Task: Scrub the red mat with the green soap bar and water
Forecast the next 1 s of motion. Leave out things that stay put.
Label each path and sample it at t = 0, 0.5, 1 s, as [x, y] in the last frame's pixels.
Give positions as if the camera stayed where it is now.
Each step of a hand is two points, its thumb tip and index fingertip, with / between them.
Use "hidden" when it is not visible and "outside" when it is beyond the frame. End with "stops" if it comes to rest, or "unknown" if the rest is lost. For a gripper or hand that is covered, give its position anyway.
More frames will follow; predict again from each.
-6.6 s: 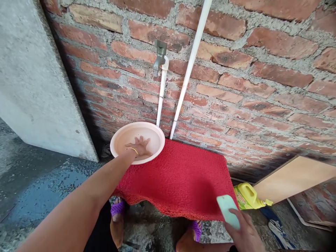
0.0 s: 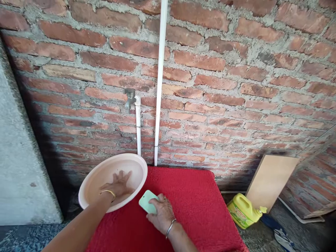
light green soap bar: [150, 203] [223, 197] [160, 187]
right hand: [148, 218]/[148, 203] [220, 201]/[221, 198] [158, 199]/[159, 188]

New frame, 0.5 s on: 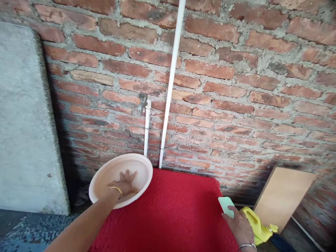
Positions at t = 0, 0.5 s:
light green soap bar: [228, 208] [162, 191]
right hand: [225, 211]/[226, 208] [161, 203]/[162, 192]

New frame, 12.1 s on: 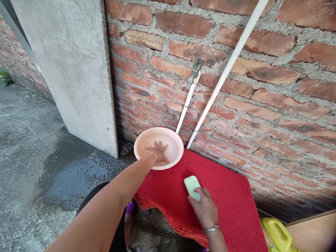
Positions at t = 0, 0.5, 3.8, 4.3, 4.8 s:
light green soap bar: [193, 188] [230, 215] [224, 201] [275, 230] [204, 166]
right hand: [192, 197]/[193, 194] [216, 216]/[217, 212] [224, 213]/[225, 207] [267, 229]/[269, 230] [202, 170]/[203, 170]

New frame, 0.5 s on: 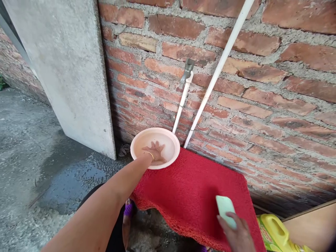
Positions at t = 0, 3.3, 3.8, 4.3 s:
light green soap bar: [226, 212] [221, 199] [272, 225] [202, 165]
right hand: [213, 213]/[214, 209] [221, 210]/[222, 205] [264, 224]/[266, 226] [199, 169]/[201, 168]

